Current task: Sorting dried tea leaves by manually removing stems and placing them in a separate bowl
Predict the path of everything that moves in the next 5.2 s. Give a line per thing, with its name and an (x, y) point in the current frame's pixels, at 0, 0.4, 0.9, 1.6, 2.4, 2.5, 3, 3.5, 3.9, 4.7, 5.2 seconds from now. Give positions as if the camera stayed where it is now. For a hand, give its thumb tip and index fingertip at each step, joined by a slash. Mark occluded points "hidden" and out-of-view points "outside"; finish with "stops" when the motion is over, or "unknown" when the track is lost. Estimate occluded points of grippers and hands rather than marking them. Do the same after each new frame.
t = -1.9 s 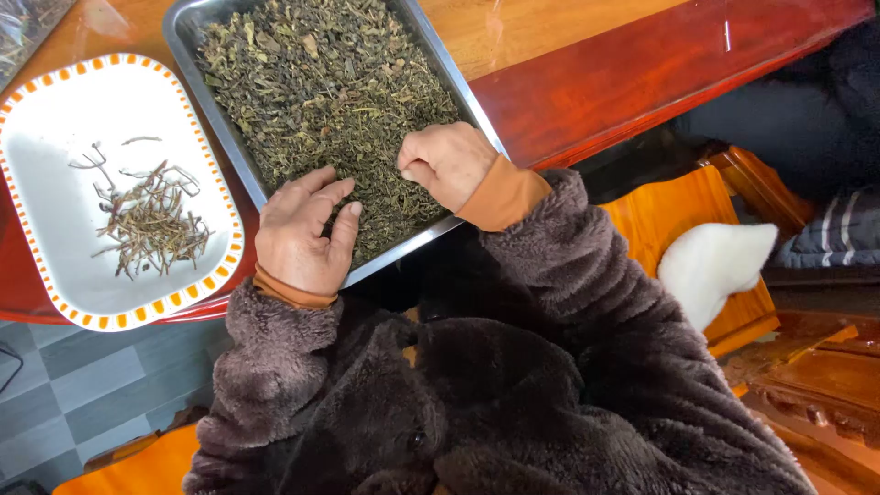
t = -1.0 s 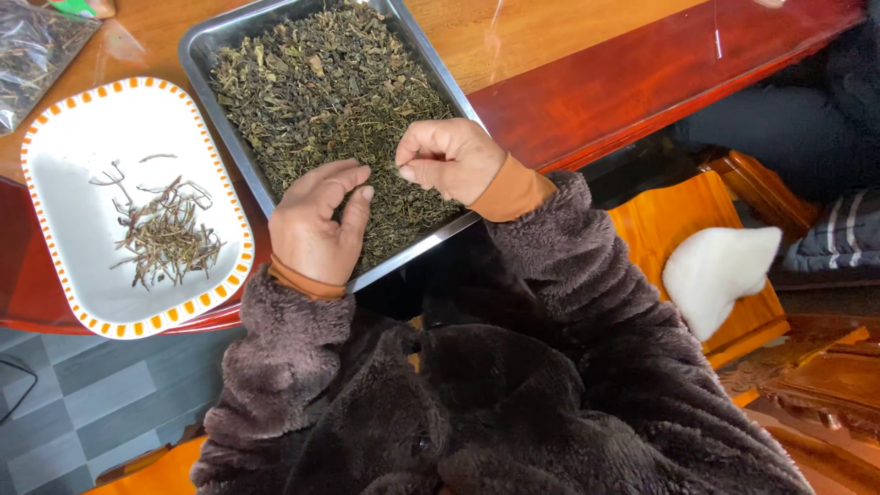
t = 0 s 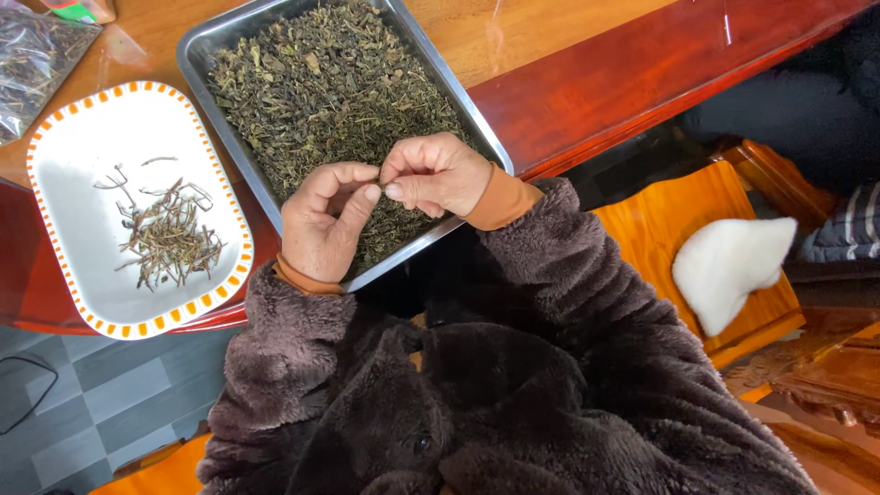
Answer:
left hand: (372, 184)/(370, 173) (361, 177)/(361, 178) (310, 166)/(308, 142) (297, 184)/(309, 155) (285, 203)/(280, 166) (285, 205)/(280, 167) (286, 208)/(281, 170) (284, 207)/(280, 171) (312, 184)/(335, 149) (46, 223)/(8, 189) (275, 229)/(254, 198)
right hand: (386, 190)/(387, 187) (386, 189)/(383, 179) (375, 153)/(375, 142) (378, 112)/(391, 130) (427, 151)/(426, 172) (426, 129)/(422, 153) (434, 171)/(435, 179) (419, 157)/(428, 161) (363, 143)/(387, 169) (464, 135)/(465, 89) (474, 156)/(472, 106)

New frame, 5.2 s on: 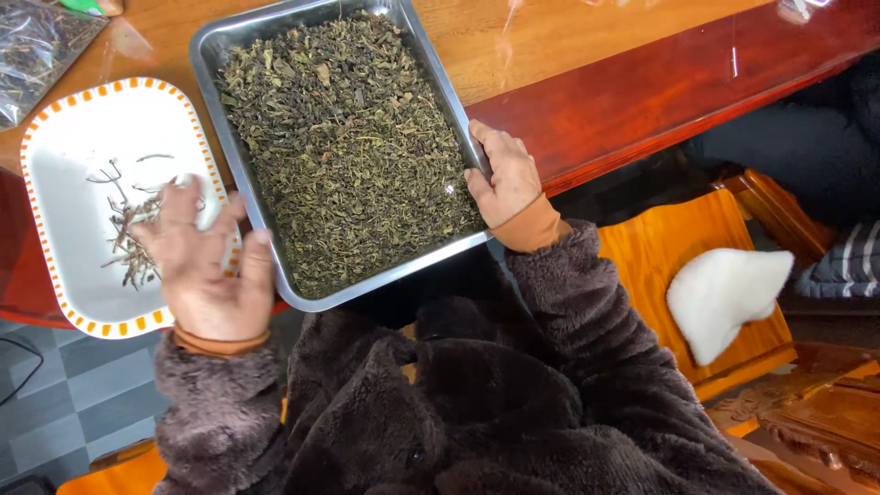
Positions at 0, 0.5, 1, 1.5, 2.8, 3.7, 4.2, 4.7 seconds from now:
steel tray of dried tea leaves: (346, 147) (342, 147) (329, 144) (332, 147) (317, 144) stops
left hand: (264, 236)/(244, 203) (291, 257)/(280, 216) (281, 260)/(267, 224) (278, 262)/(260, 226) (354, 230)/(356, 235) (347, 229)/(355, 219) (336, 225)/(347, 195) (305, 211)/(312, 200)
right hand: (471, 173)/(473, 124) (401, 187)/(413, 197) (366, 208)/(374, 209) (339, 244)/(314, 252) (417, 163)/(413, 160) (408, 150)/(391, 141) (429, 163)/(419, 159) (370, 196)/(380, 182)

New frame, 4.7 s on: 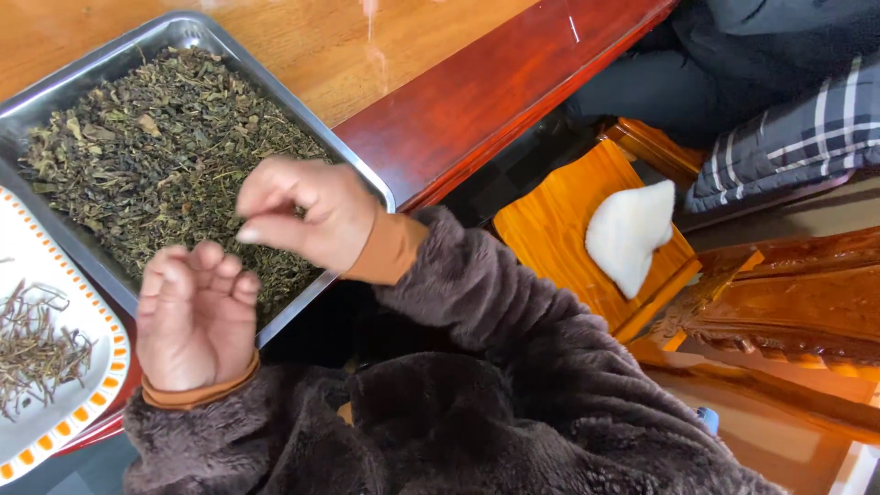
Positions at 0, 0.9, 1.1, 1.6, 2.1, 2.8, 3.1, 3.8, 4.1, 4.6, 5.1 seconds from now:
left hand: (176, 269)/(182, 255) (157, 294)/(128, 270) (151, 288)/(130, 265) (147, 288)/(129, 266) (147, 290)/(129, 267) (148, 291)/(132, 266) (150, 293)/(134, 268) (152, 292)/(135, 267) (150, 291)/(134, 266) (152, 286)/(136, 260) (205, 256)/(201, 227)
right hand: (238, 233)/(245, 216) (264, 243)/(281, 222) (278, 188)/(285, 197) (318, 227)/(290, 234) (320, 209)/(317, 215) (338, 227)/(327, 215) (320, 211)/(328, 218) (282, 166)/(285, 175) (216, 180)/(219, 171) (230, 163)/(227, 167) (222, 231)/(217, 219)

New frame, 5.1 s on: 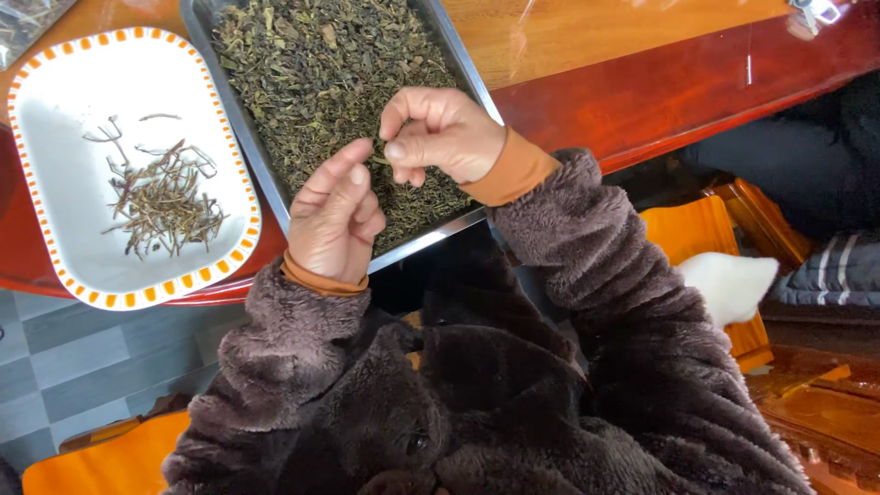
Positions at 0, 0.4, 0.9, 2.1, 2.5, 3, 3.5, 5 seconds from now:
yellow-green tea stem: (378, 151) (373, 167) (174, 146) hidden hidden hidden hidden hidden
brownish tea stem: hidden hidden hidden (361, 154) (60, 147) hidden hidden hidden
left hand: (363, 171)/(365, 143) (349, 170)/(352, 164) (168, 158)/(161, 171) (356, 161)/(351, 159) (80, 186)/(44, 159) (193, 189)/(167, 153) (371, 255)/(374, 250) (406, 174)/(404, 168)
right hand: (388, 152)/(386, 140) (379, 125)/(378, 135) (395, 112)/(381, 116) (381, 147)/(387, 150) (375, 186)/(356, 166) (440, 146)/(443, 151) (464, 163)/(456, 164) (463, 118)/(461, 122)

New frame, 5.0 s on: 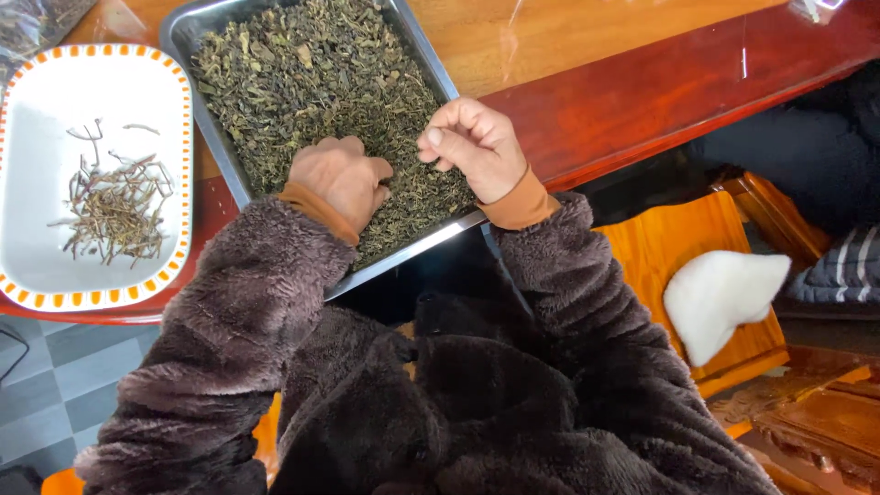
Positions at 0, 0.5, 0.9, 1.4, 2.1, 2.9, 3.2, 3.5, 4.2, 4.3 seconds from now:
left hand: (382, 188)/(380, 182) (377, 183)/(378, 190) (378, 169)/(372, 168) (360, 185)/(362, 187) (355, 181)/(350, 184) (378, 180)/(380, 185) (359, 182)/(361, 182) (358, 179)/(359, 176) (361, 187)/(357, 180) (361, 186)/(356, 183)
right hand: (429, 133)/(429, 136) (429, 135)/(429, 139) (405, 159)/(403, 161) (411, 159)/(412, 159) (415, 156)/(416, 159) (418, 157)/(418, 160) (405, 163)/(407, 165) (370, 170)/(369, 172) (361, 173)/(362, 175) (360, 174)/(361, 178)

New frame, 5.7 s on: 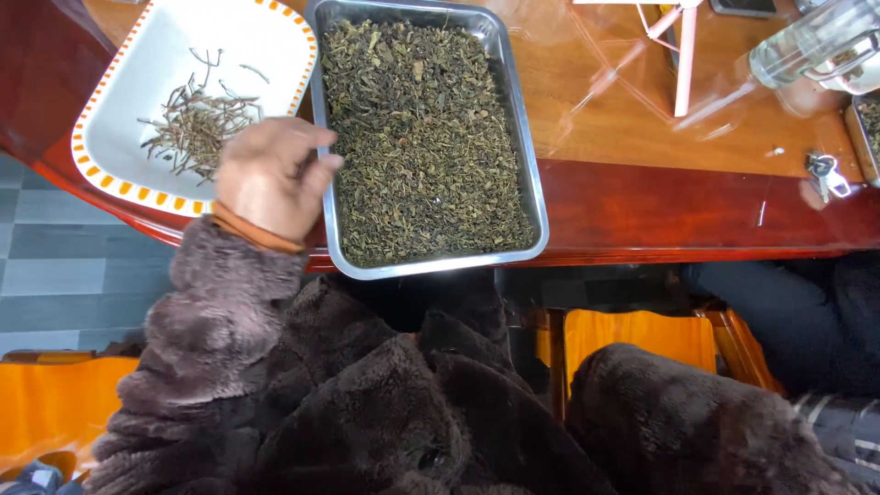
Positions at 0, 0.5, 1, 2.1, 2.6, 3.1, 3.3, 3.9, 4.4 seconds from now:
white bowl with orange-dotted rim: (195, 99) (195, 99) (195, 99) (195, 99) (187, 91) (185, 101) (181, 94) stops
left hand: (342, 152)/(338, 139) (420, 202)/(429, 207) (413, 208)/(418, 211) (324, 169)/(335, 171) (230, 190)/(232, 202) (247, 199)/(252, 207) (237, 194)/(238, 202) (346, 186)/(346, 175) (314, 169)/(316, 138)

